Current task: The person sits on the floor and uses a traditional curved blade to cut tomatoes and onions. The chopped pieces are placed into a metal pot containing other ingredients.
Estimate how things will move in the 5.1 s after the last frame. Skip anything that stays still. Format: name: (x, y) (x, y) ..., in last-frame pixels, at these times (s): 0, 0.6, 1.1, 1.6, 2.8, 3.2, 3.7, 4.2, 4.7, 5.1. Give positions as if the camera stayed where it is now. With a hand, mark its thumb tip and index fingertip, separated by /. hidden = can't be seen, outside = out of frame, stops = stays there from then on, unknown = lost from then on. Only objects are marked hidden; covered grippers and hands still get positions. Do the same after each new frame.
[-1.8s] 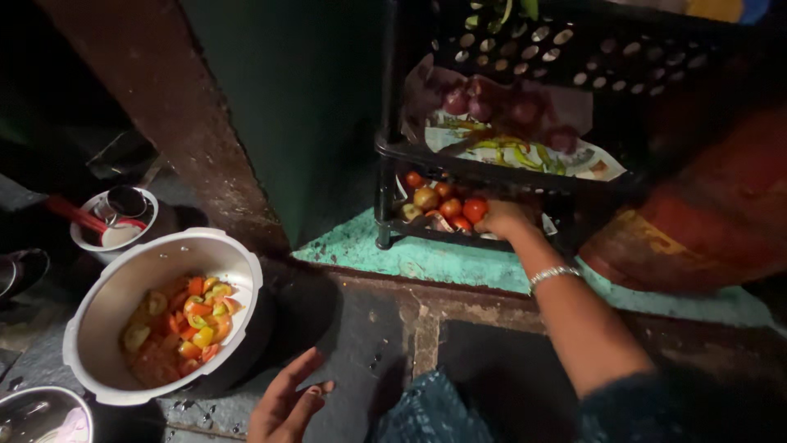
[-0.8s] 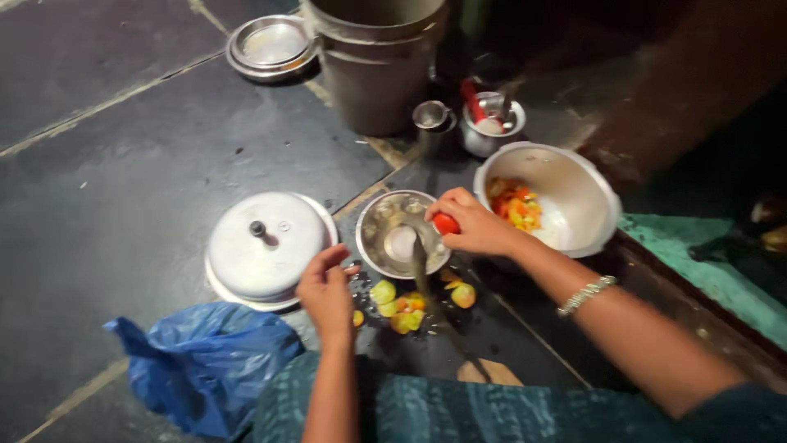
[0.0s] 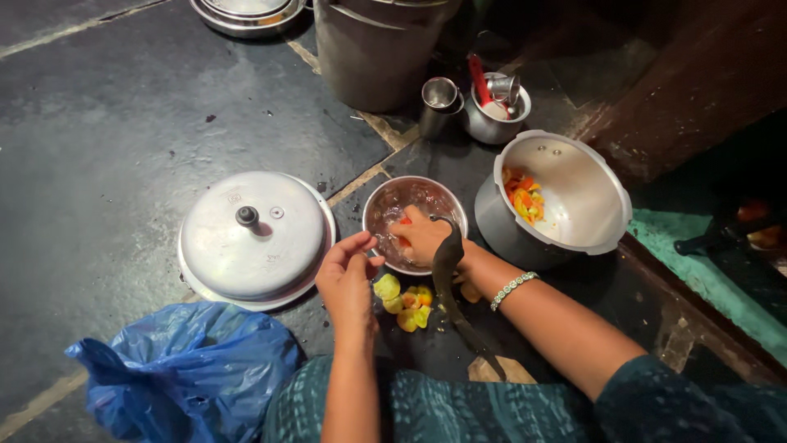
whole red tomato: (405, 225) (406, 223) (412, 230) (409, 238) (450, 163) (455, 220) (647, 331) (637, 331) (623, 329) (621, 331)
left hand: (361, 255)/(366, 235) (372, 252)/(378, 236) (372, 253)/(378, 237) (372, 252)/(377, 236) (355, 253)/(354, 237) (337, 286)/(351, 278) (358, 318)/(370, 294) (381, 319)/(400, 302) (389, 313)/(408, 286) (389, 334)/(411, 313)
right hand: (400, 251)/(387, 231) (401, 239)/(408, 214) (416, 210)/(417, 212) (416, 249)/(393, 230) (435, 186)/(440, 161) (444, 238)/(434, 201) (620, 349)/(602, 304) (616, 355)/(598, 313) (602, 357)/(585, 313) (605, 357)/(583, 312)

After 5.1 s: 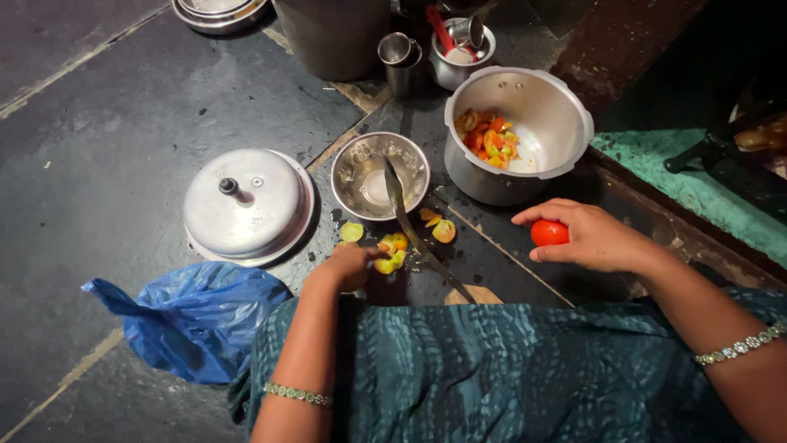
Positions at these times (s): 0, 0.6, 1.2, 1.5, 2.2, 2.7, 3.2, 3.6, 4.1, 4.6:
whole red tomato: (550, 234) (548, 233) (541, 224) (531, 228) (522, 225) (522, 228) (534, 216) (782, 179) hidden hidden
left hand: (366, 273)/(388, 255) (395, 271)/(409, 265) (379, 267)/(395, 242) (373, 227)/(374, 207) (359, 223)/(351, 203) (358, 228)/(344, 201) (361, 226)/(346, 205) (352, 231)/(337, 207) (359, 225)/(345, 202) (346, 226)/(336, 203)
right hand: (534, 259)/(517, 224) (534, 259)/(517, 223) (521, 233)/(523, 226) (524, 190)/(509, 216) (515, 254)/(503, 213) (515, 255)/(502, 210) (530, 242)/(517, 199) outside/(777, 168) (596, 144)/(595, 163) (560, 174)/(553, 167)

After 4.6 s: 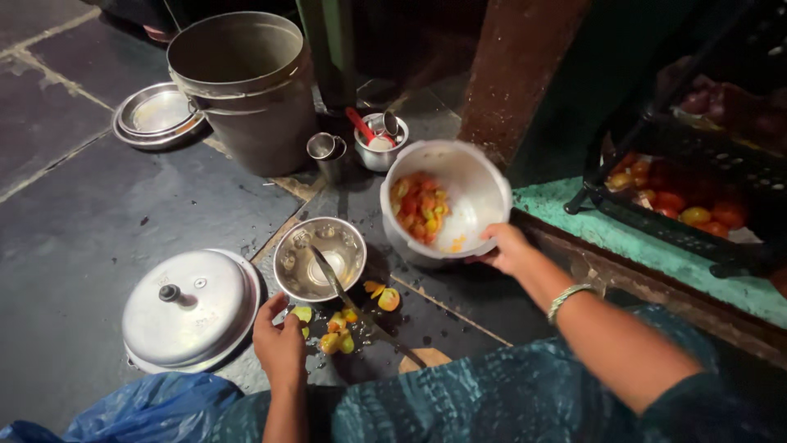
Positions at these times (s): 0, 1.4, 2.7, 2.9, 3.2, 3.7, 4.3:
metal pressure cooker pot with chopped tomatoes: (445, 203) (473, 214) (460, 210) stops
small red onion: hidden hidden outside outside outside (707, 155) (601, 159)
left hand: (292, 316)/(281, 294) (294, 310)/(287, 293) (618, 355)/(559, 278) (538, 305)/(511, 258) (443, 288)/(432, 257) (447, 286)/(447, 268) (366, 275)/(358, 251)
right hand: (486, 233)/(481, 226) (514, 231)/(516, 220) (569, 141)/(555, 134) (630, 160)/(625, 155) (749, 144)/(754, 133) (741, 141)/(753, 134) (612, 169)/(607, 128)

